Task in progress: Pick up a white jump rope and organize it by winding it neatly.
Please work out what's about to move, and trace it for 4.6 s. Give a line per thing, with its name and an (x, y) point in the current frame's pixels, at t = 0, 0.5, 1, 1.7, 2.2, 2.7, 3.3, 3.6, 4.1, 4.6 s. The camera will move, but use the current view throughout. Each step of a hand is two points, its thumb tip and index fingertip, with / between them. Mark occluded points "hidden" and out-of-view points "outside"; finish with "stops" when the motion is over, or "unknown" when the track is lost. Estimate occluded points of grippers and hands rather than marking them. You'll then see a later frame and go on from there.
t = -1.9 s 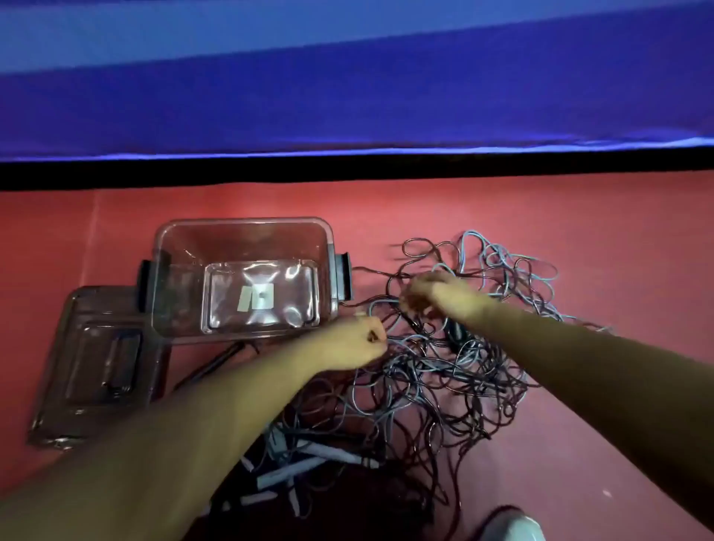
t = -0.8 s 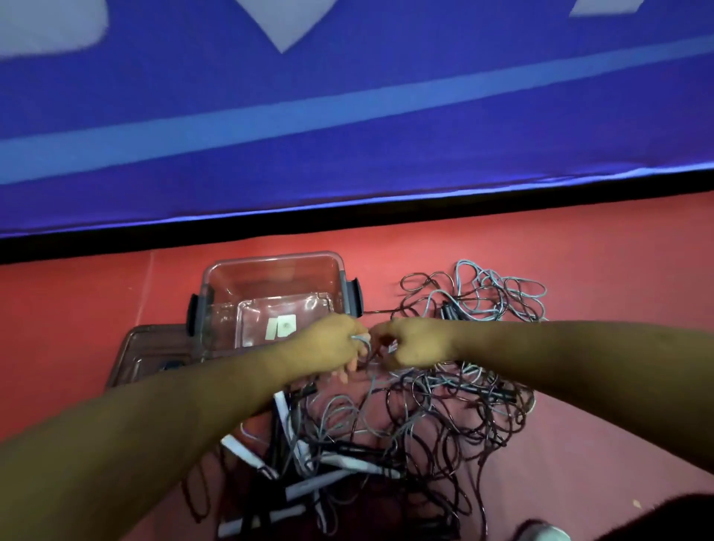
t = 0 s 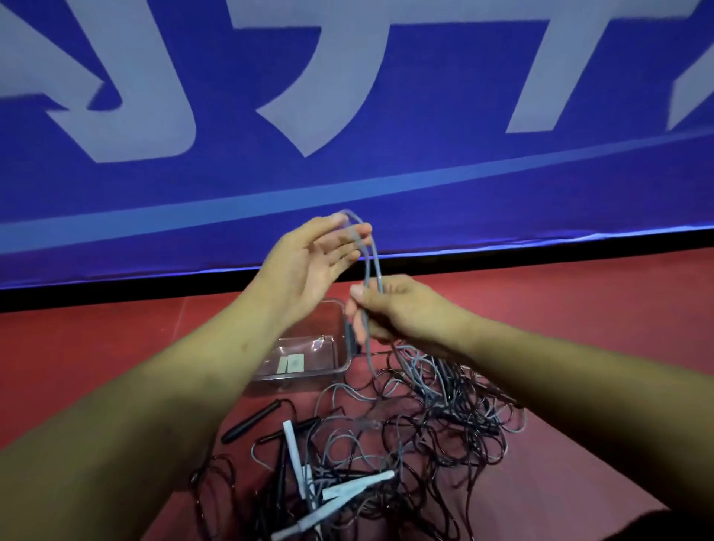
white-handled jump rope with gray cord: (371, 284) (442, 205) (401, 356) (337, 258) (296, 298) (316, 273) (338, 306) (290, 278) (329, 270) (365, 316)
left hand: (347, 224)/(354, 226) (476, 352)/(433, 310) (380, 282)/(389, 298) (332, 217)/(339, 224) (310, 289)/(316, 301) (327, 237)/(322, 241) (368, 275)/(373, 283) (304, 240)/(307, 249) (341, 229)/(342, 235) (393, 258)/(414, 298)
right hand: (349, 292)/(345, 316) (453, 80)/(445, 92) (476, 158)/(461, 183) (389, 313)/(393, 351) (431, 257)/(420, 277) (406, 318)/(418, 333) (385, 331)/(397, 342) (429, 329)/(440, 339) (410, 330)/(405, 334) (405, 282)/(409, 311)

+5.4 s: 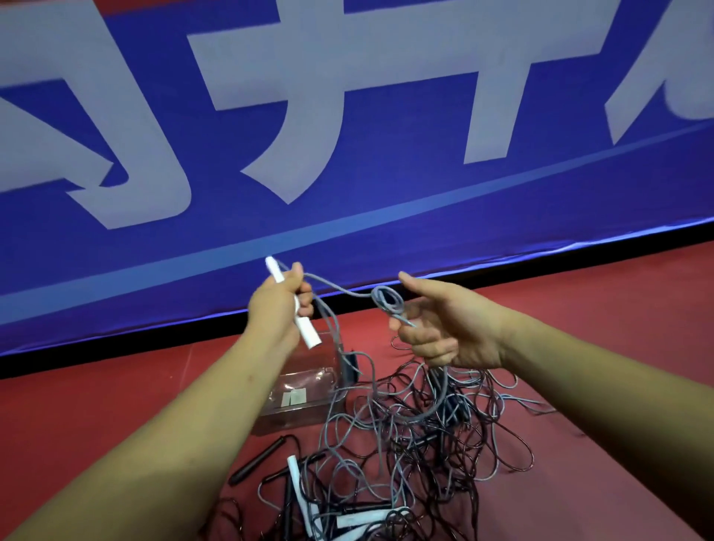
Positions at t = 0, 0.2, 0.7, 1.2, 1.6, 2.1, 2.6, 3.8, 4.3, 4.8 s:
white-handled jump rope with gray cord: (295, 303) (251, 310) (368, 349) (346, 304) (314, 300) (352, 365) (342, 315) (357, 344) (359, 341) (322, 381)
left hand: (301, 270)/(300, 277) (249, 277)/(251, 283) (396, 312)/(408, 325) (364, 262)/(371, 271) (323, 256)/(336, 261) (387, 327)/(401, 339) (361, 267)/(365, 269) (395, 331)/(390, 331) (383, 375)/(376, 361) (378, 352)/(375, 367)
right hand: (393, 281)/(392, 326) (397, 312)/(404, 326) (407, 264)/(409, 273) (377, 288)/(350, 342) (367, 319)/(354, 313) (403, 251)/(391, 270) (360, 354)/(355, 365) (395, 290)/(385, 318) (424, 270)/(412, 290) (429, 271)/(416, 314)

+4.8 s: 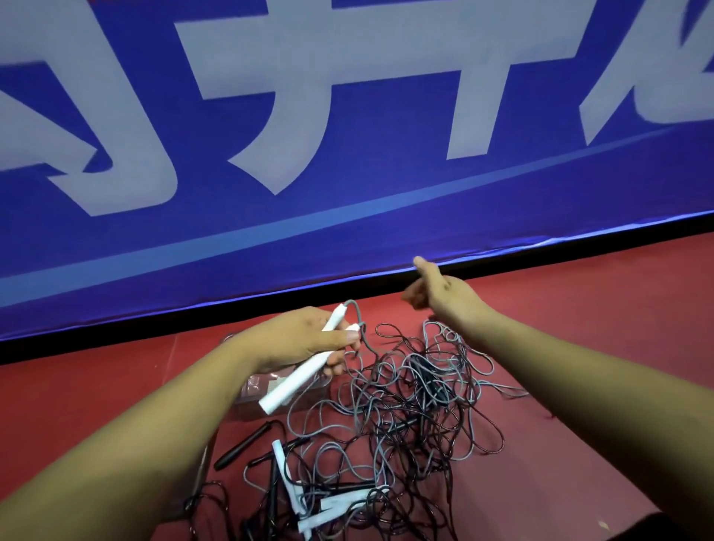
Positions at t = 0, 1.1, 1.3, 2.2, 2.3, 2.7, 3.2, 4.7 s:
white-handled jump rope with gray cord: (307, 363) (345, 330) (351, 306) (302, 278) (307, 273) (294, 255) (337, 301) (308, 279)
left hand: (360, 336)/(357, 350) (357, 354)/(367, 355) (361, 335)/(364, 340) (306, 262)/(333, 262) (310, 259)/(334, 258) (318, 253)/(310, 257) (352, 320)/(350, 313) (300, 293)/(293, 292)
right hand: (409, 260)/(397, 302) (389, 300)/(413, 303) (391, 272)/(414, 288) (336, 321)/(332, 344) (332, 327)/(327, 347) (327, 333)/(330, 340) (365, 301)/(381, 297) (314, 344)/(328, 365)

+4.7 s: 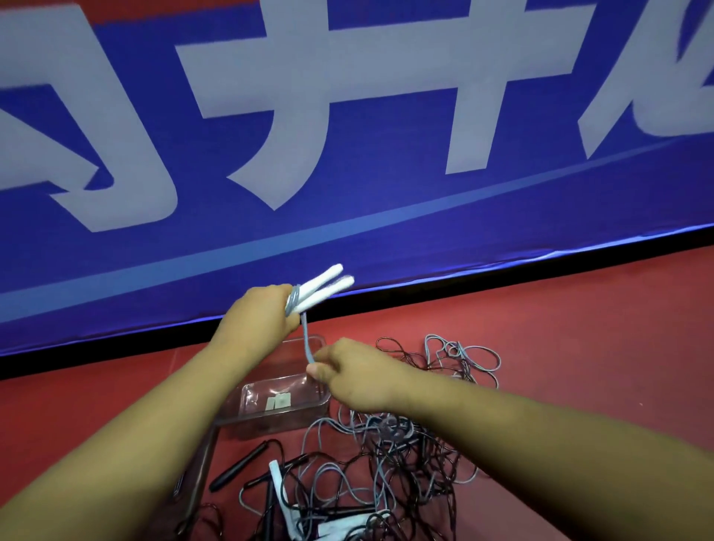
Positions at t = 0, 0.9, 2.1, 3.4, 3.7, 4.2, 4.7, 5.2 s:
white-handled jump rope with gray cord: (303, 297) (358, 314) (355, 371) (315, 336) (343, 362) (355, 331) (293, 312) (336, 360)
left hand: (295, 310)/(289, 309) (370, 342)/(355, 343) (368, 402)/(342, 372) (317, 355)/(309, 333) (364, 393)/(340, 362) (371, 353)/(372, 314) (313, 321)/(295, 313) (344, 388)/(336, 359)
right hand: (308, 364)/(322, 386) (373, 325)/(378, 323) (355, 333)/(363, 329) (347, 353)/(359, 364) (353, 327)/(350, 334) (377, 336)/(380, 352) (352, 346)/(359, 362) (354, 333)/(356, 342)

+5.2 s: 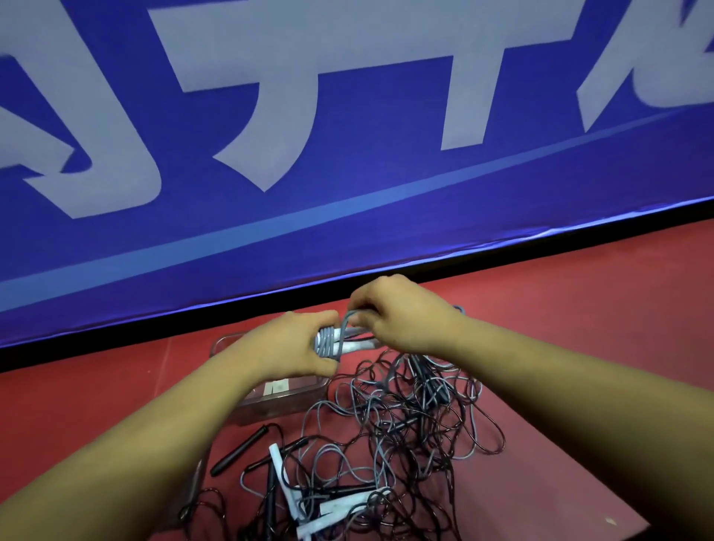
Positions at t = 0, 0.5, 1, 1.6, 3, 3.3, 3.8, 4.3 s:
white-handled jump rope with gray cord: (332, 342) (352, 338) (275, 263) (222, 274) (219, 325) (208, 324) (310, 402) (331, 318)
left hand: (342, 370)/(333, 341) (376, 364)/(363, 330) (298, 257)/(292, 259) (244, 275)/(223, 270) (213, 336)/(211, 322) (200, 332)/(199, 324) (314, 422)/(311, 405) (350, 347)/(352, 305)
right hand: (351, 314)/(353, 323) (367, 310)/(394, 321) (345, 316)/(357, 337) (337, 342)/(338, 343) (345, 322)/(341, 339) (365, 328)/(355, 341) (376, 254)/(382, 281) (412, 300)/(422, 324)

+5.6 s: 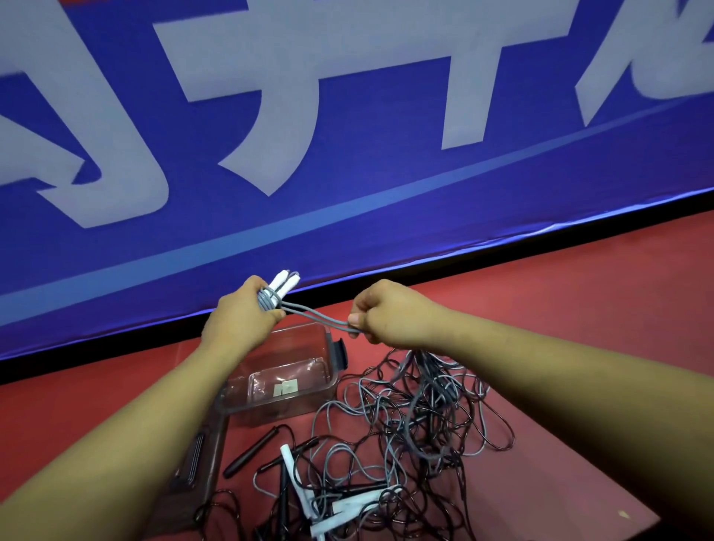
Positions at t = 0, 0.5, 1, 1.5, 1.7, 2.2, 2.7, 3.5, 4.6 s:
white-handled jump rope with gray cord: (271, 297) (333, 365) (381, 367) (321, 300) (297, 297) (341, 353) (344, 317) (223, 295) (332, 304)
left hand: (283, 310)/(267, 297) (354, 383)/(326, 376) (420, 391)/(382, 378) (350, 301)/(343, 297) (323, 300)/(315, 294) (366, 371)/(347, 357) (373, 326)/(377, 278) (243, 300)/(229, 290) (360, 287)/(359, 256)
right hand: (350, 313)/(356, 334) (375, 292)/(383, 297) (384, 294)/(391, 301) (374, 330)/(390, 351) (352, 328)/(367, 347) (352, 321)/(355, 333) (371, 302)/(386, 325) (335, 331)/(353, 341) (422, 345)/(426, 346)

